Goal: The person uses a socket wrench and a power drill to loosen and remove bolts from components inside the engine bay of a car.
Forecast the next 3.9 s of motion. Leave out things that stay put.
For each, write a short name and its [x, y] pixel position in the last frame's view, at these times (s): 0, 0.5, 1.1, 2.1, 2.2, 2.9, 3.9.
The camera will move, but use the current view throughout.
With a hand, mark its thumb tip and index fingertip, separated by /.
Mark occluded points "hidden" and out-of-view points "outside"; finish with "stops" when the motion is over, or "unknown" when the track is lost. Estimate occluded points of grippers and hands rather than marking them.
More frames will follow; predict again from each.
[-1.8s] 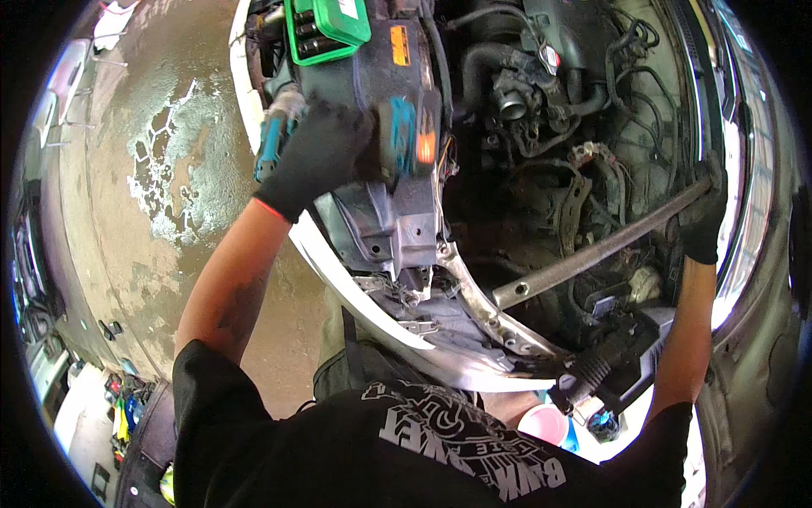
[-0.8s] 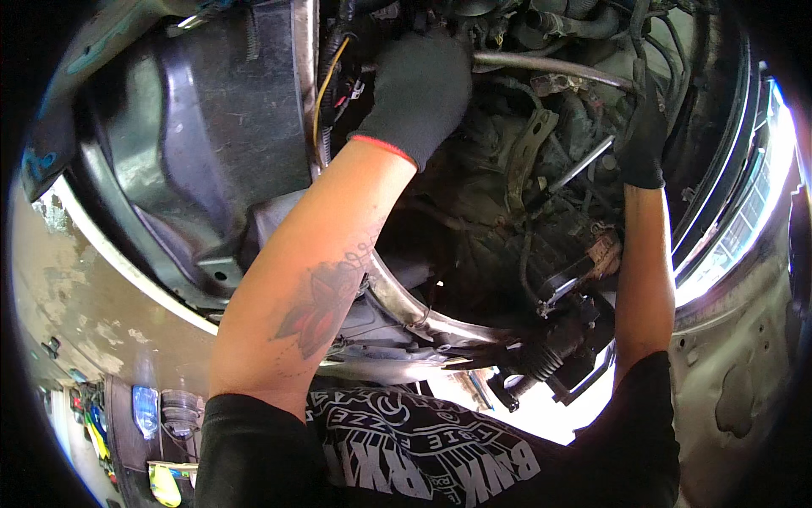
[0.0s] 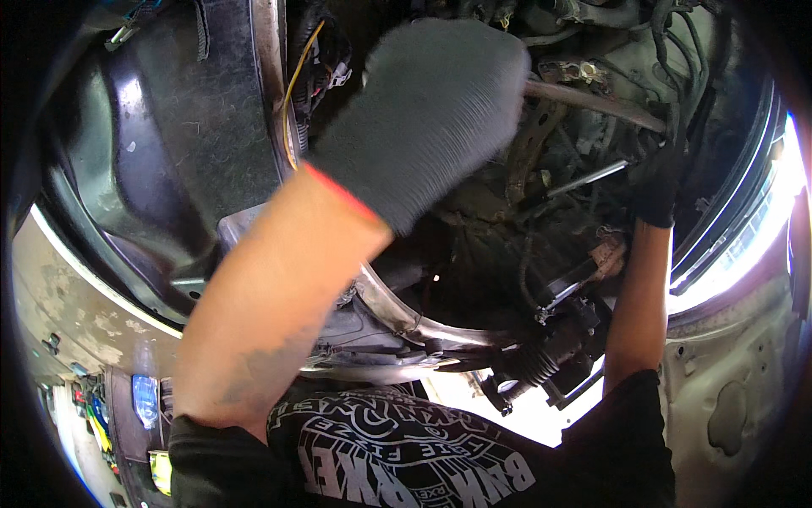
long steel socket wrench bar: [546, 89] [551, 80] [547, 95] [535, 114] [538, 115] [597, 254] [597, 284]
chrome extension bar with socket: [586, 179] [589, 193] [636, 184] [626, 172] [627, 173] hidden hidden
left hand: [490, 94]/[481, 69] [487, 72]/[491, 58] [492, 106]/[438, 71] [471, 127]/[394, 105] [473, 128]/[393, 107] [582, 405]/[577, 375] [505, 461]/[496, 441]
right hand: [669, 127]/[667, 106] [665, 155]/[665, 147] [625, 173]/[619, 152] [608, 146]/[592, 130] [607, 145]/[590, 129] [604, 126]/[609, 110] [663, 121]/[649, 101]

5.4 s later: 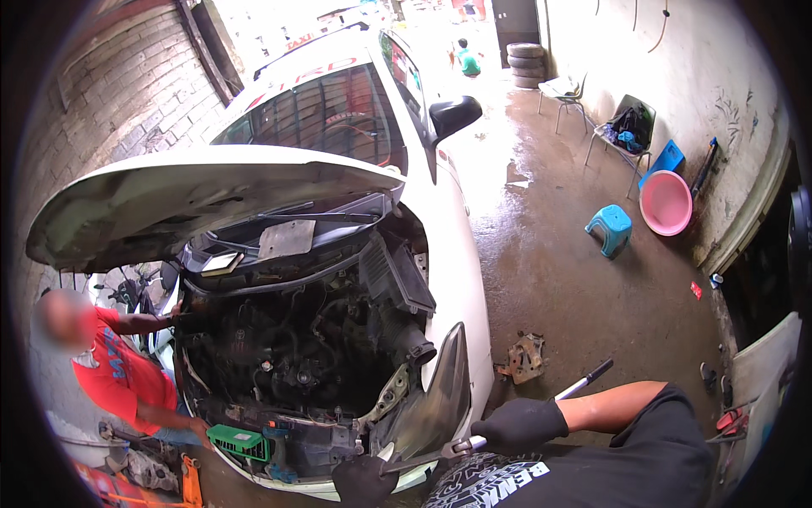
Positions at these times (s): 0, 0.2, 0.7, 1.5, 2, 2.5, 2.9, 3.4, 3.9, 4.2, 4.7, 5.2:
teal cordless impact wrench: [275, 453] [275, 453] [275, 453] [275, 453] [275, 453] [275, 453] [275, 453] [275, 453] [275, 453] [275, 453] [280, 456] [246, 440]
long steel socket wrench bar: [416, 460] [387, 481] outside [285, 307] [289, 281] hidden hidden hidden hidden hidden hidden hidden
chrome extension bar with socket: [558, 398] [582, 379] [616, 419] [592, 494] [587, 498] [582, 502] [578, 479] [455, 442] [395, 448] [327, 494] outside outside
left hand: [394, 467]/[381, 469] [332, 481]/[327, 479] [295, 479]/[299, 482] [287, 302]/[279, 299] [315, 276]/[309, 275] [307, 267]/[303, 268] [314, 280]/[313, 275] [434, 446]/[428, 420] [410, 469]/[402, 452] [331, 492]/[339, 494] outside outside
right hand: [487, 451]/[476, 439] [522, 421]/[513, 410] [591, 409]/[596, 413] [594, 466]/[585, 475] [573, 493]/[570, 499] [576, 487]/[575, 482] [561, 449]/[563, 447] [421, 445]/[413, 440] [364, 477]/[347, 464] [335, 485]/[313, 459] [292, 458]/[276, 452] [258, 447]/[250, 436]

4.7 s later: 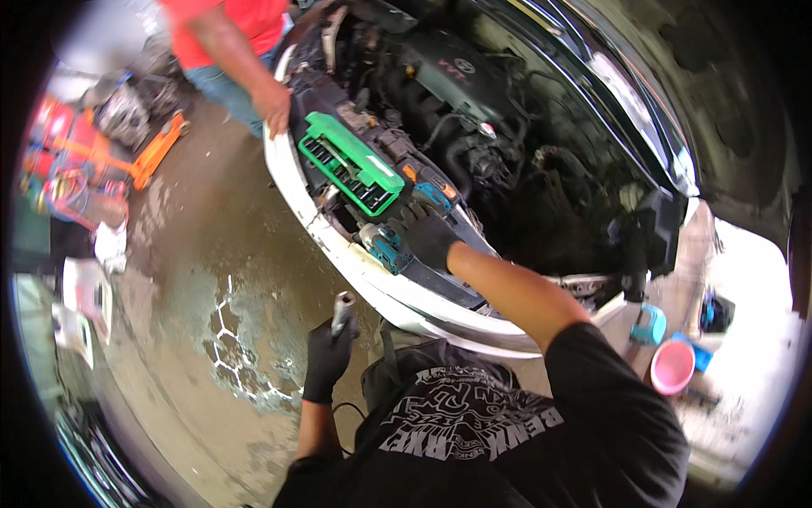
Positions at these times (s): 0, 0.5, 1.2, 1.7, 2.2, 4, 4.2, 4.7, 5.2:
teal cordless impact wrench: [406, 229] [448, 199] [592, 236] [616, 290] [595, 342] [557, 357] [562, 355] [602, 355] [624, 366]
chrome extension bar with socket: [340, 315] [312, 296] [486, 260] [472, 288] [490, 286] [478, 288] [506, 296] [501, 237] [517, 283]
left hand: [350, 318]/[351, 333] [326, 304]/[329, 318] [515, 302]/[504, 258] [491, 308]/[481, 261] [500, 305]/[505, 272] [486, 316]/[454, 305] [519, 339]/[529, 302] [560, 313]/[612, 284] [564, 338]/[609, 298]
right hand: [411, 240]/[396, 217] [447, 219]/[442, 194] [596, 210]/[589, 199] [625, 277]/[610, 246] [572, 353]/[578, 327] [542, 381]/[556, 360] [543, 380]/[554, 359] [570, 373]/[573, 334] [603, 383]/[609, 351]

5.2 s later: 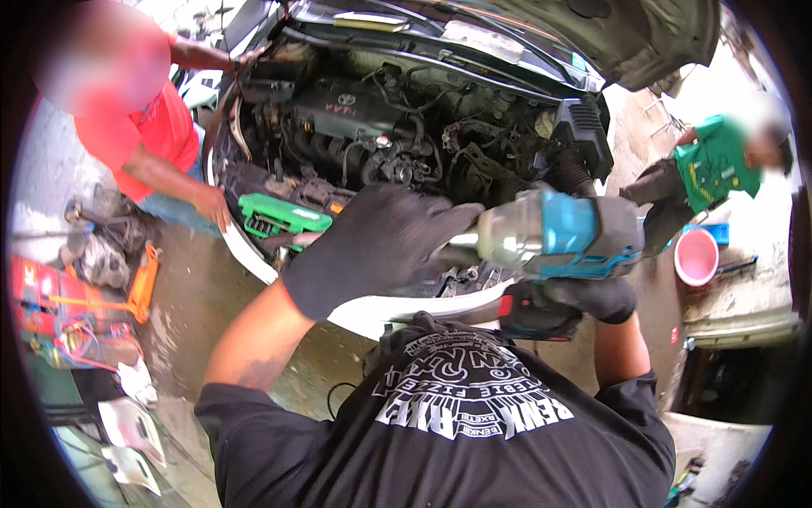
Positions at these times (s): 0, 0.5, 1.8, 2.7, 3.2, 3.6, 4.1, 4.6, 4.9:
teal cordless impact wrench: [552, 264] [558, 261] [521, 165] [524, 166] [520, 161] [522, 164] [524, 177] [513, 188] [534, 187]
chrome extension bar with socket: [381, 241] [457, 215] hidden hidden hidden hidden hidden hidden [520, 197]
left hand: [451, 266]/[474, 209] [506, 230]/[513, 202] [524, 169]/[527, 161] [538, 140]/[528, 137] [537, 136]/[528, 133] [540, 138]/[530, 136] [488, 156]/[490, 164] [497, 220]/[493, 211] [506, 221]/[506, 210]
right hand: [544, 293]/[530, 259] [549, 250]/[542, 240] [513, 155]/[510, 154] [505, 154]/[505, 149] [503, 149]/[504, 146] [506, 154]/[506, 148] [507, 164]/[507, 155] [499, 181]/[502, 174] [524, 175]/[527, 177]

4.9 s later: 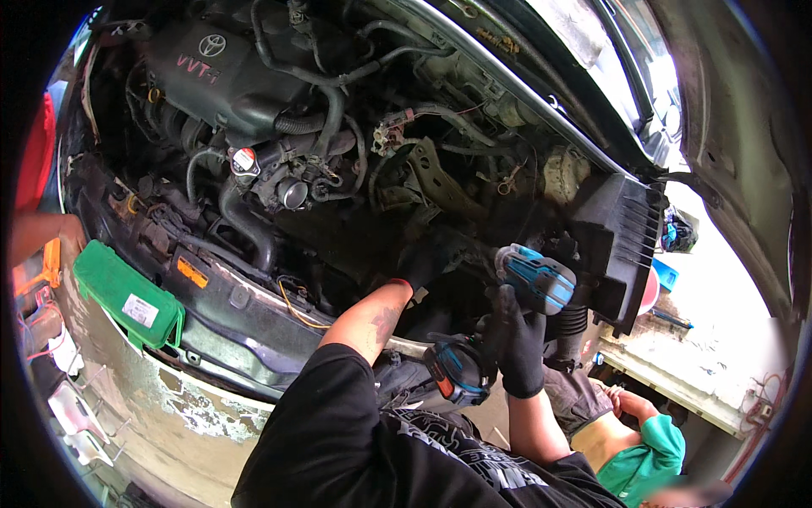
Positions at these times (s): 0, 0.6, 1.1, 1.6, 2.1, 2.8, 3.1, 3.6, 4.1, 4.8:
teal cordless impact wrench: [507, 317] [495, 323] [519, 342] [531, 377] [534, 398] [539, 388] [548, 393] [508, 437] [477, 468] [481, 473]
chrome extension bar with socket: [480, 260] [481, 262] [482, 263] [490, 288] [478, 300] [497, 293] [500, 289] [445, 360] [424, 402] [420, 419]
small metal bolt: hidden hidden hidden hidden hidden hidden [420, 255] hidden hidden [179, 379]
left hand: [449, 256]/[453, 237] [453, 228]/[451, 215] [462, 242]/[457, 220] [445, 232]/[440, 218] [433, 228]/[426, 228] [423, 249]/[419, 248] [419, 256]/[416, 250] [155, 334]/[154, 328] [137, 305]/[141, 300] [168, 371]/[172, 376]
right hand: [502, 294]/[504, 281] [477, 316]/[483, 296] [503, 339]/[510, 317] [521, 374]/[525, 359] [535, 373]/[536, 360] [541, 373]/[542, 360] [544, 394]/[545, 377] [490, 440]/[499, 417] [474, 474]/[478, 449] [463, 470]/[465, 458]

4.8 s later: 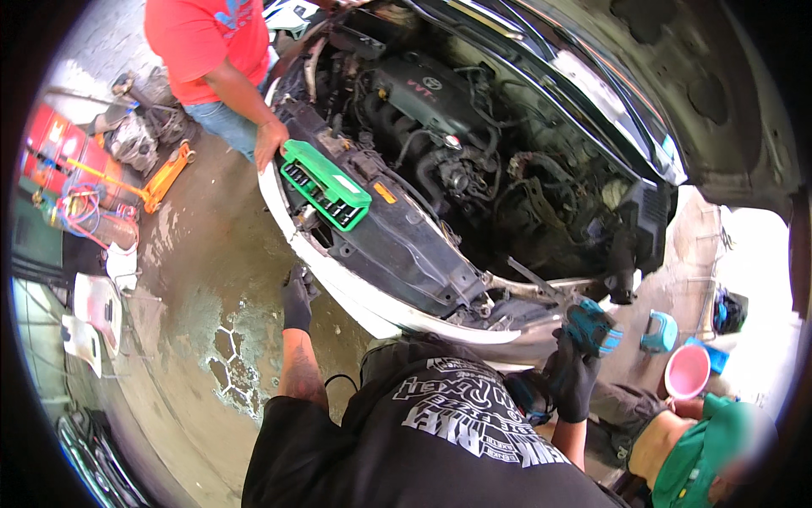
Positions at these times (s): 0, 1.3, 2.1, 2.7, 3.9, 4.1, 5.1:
teal cordless impact wrench: [574, 353] [570, 367] [590, 322] [602, 260] [544, 152] [538, 155] [574, 163]
chrome extension bar with socket: [535, 279] [549, 288] [563, 252] [562, 227] hidden hidden hidden
left hand: [302, 266]/[303, 271] [458, 195]/[463, 196] [511, 113]/[504, 113] [575, 248]/[579, 232] [553, 177]/[554, 178] [549, 179]/[552, 175] [564, 115]/[558, 117]
right hand: [560, 347]/[562, 335] [563, 358]/[576, 341] [581, 318]/[592, 298] [598, 261]/[601, 250] [522, 147]/[531, 151] [515, 151]/[523, 154] [557, 148]/[553, 144]

